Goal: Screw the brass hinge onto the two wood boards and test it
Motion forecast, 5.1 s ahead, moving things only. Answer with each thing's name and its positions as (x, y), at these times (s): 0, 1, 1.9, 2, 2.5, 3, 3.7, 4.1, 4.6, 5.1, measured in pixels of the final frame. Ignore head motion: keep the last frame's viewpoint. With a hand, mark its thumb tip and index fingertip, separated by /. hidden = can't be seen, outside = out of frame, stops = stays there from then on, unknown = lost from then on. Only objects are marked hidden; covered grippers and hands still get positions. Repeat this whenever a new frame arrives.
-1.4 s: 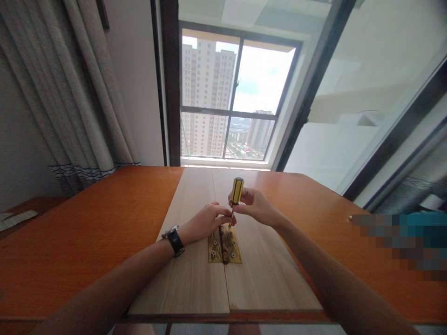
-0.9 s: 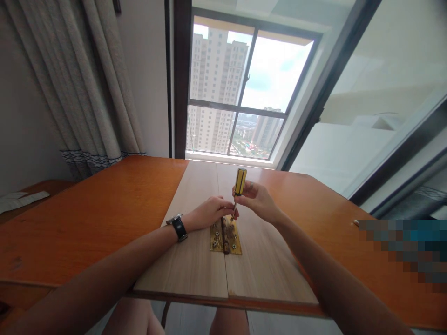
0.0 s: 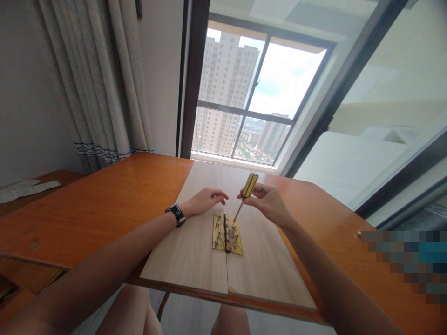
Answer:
yellow and black screwdriver: (245, 196) (280, 200) (324, 262) stops
two wood boards joined by a brass hinge: (226, 221) (226, 221) (226, 221) (226, 221) (226, 221) (226, 221) (225, 220) (227, 216) (234, 219) (236, 212)
left hand: (225, 198)/(229, 201) (175, 298)/(190, 247) (166, 300)/(197, 264) (165, 293)/(191, 265) (173, 281)/(187, 246) (175, 288)/(175, 233) (179, 265)/(178, 210) (235, 248)/(257, 214) (313, 245)/(333, 249) (277, 241)/(317, 214)
right hand: (240, 201)/(240, 196) (273, 201)/(271, 200) (273, 284)/(263, 250) (276, 294)/(266, 256) (273, 305)/(262, 264) (298, 245)/(298, 231) (275, 263)/(274, 241) (278, 262)/(277, 245) unknown

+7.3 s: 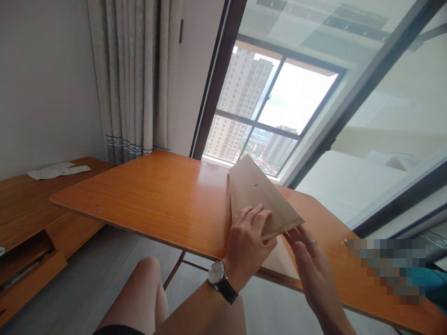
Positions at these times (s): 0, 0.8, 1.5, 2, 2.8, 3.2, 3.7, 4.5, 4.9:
two wood boards joined by a brass hinge: (253, 203) (256, 212) (255, 212) (256, 211) (250, 209) (240, 213) (237, 212) (230, 212) (223, 210)
left hand: (271, 235)/(273, 214) (228, 207)/(235, 205) (229, 214)/(239, 212) (227, 221)/(239, 218) (230, 193)/(221, 181) (205, 208)/(200, 196) (200, 203)/(199, 189) (277, 291)/(279, 251) (276, 275)/(286, 252)
right hand: (291, 239)/(285, 219) (279, 216)/(276, 212) (276, 213)/(271, 210) (275, 214)/(269, 211) (207, 227)/(202, 212) (281, 252)/(277, 237) (275, 264)/(278, 250) (285, 268)/(286, 254) (291, 266)/(286, 252)

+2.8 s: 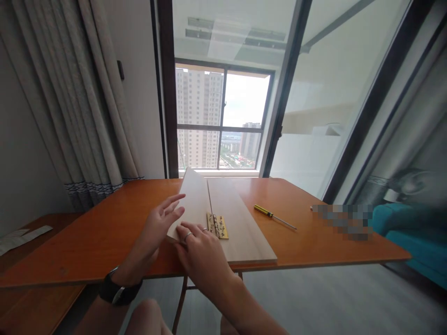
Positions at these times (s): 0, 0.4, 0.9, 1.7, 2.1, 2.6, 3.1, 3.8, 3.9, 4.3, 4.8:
two wood boards joined by a brass hinge: (213, 214) (211, 219) (214, 218) (207, 221) (199, 222) (196, 217) stops
left hand: (187, 206)/(184, 196) (174, 228)/(172, 217) (166, 225)/(164, 212) (262, 279)/(255, 241) (256, 264)/(259, 239) (183, 203)/(178, 191) (183, 206)/(176, 195) (197, 210)/(191, 195) (200, 210)/(193, 195) (197, 215)/(191, 195) (221, 219)/(219, 195)
right hand: (179, 245)/(172, 233) (254, 241)/(249, 229) (255, 254)/(256, 240) (258, 255)/(260, 241) (260, 251)/(260, 239) (236, 244)/(232, 236) (218, 235)/(216, 219) (217, 230)/(212, 217) (217, 224)/(213, 211) (219, 227)/(216, 214) (213, 240)/(226, 202)

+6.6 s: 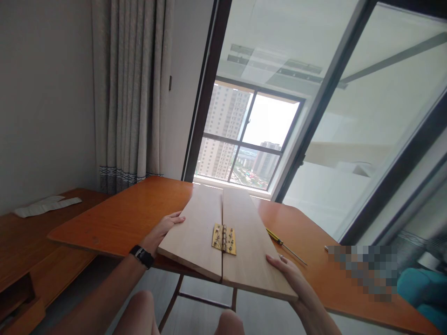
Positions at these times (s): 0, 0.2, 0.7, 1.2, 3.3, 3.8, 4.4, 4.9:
left hand: (188, 218)/(189, 213) (187, 219)/(190, 211) (210, 205)/(204, 186) (227, 210)/(221, 190) unknown

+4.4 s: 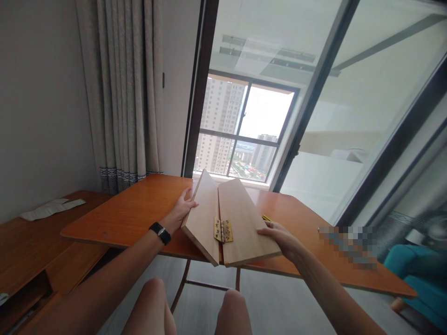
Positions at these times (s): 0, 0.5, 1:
two wood boards joined by a brass hinge: (222, 221) (223, 221) (233, 213)
left hand: (199, 205)/(191, 188) (220, 201)/(215, 182) (212, 206)/(199, 191)
right hand: (255, 231)/(253, 226) (232, 211)/(232, 206) (253, 199)/(255, 198)

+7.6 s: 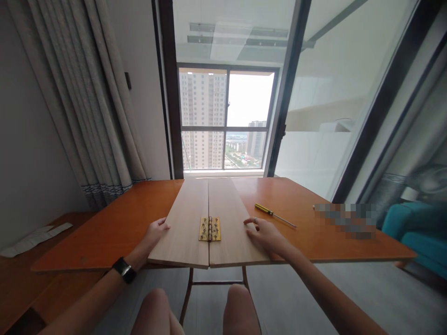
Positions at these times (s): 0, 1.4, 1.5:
yellow and black screwdriver: (274, 215) (250, 222) (250, 222)

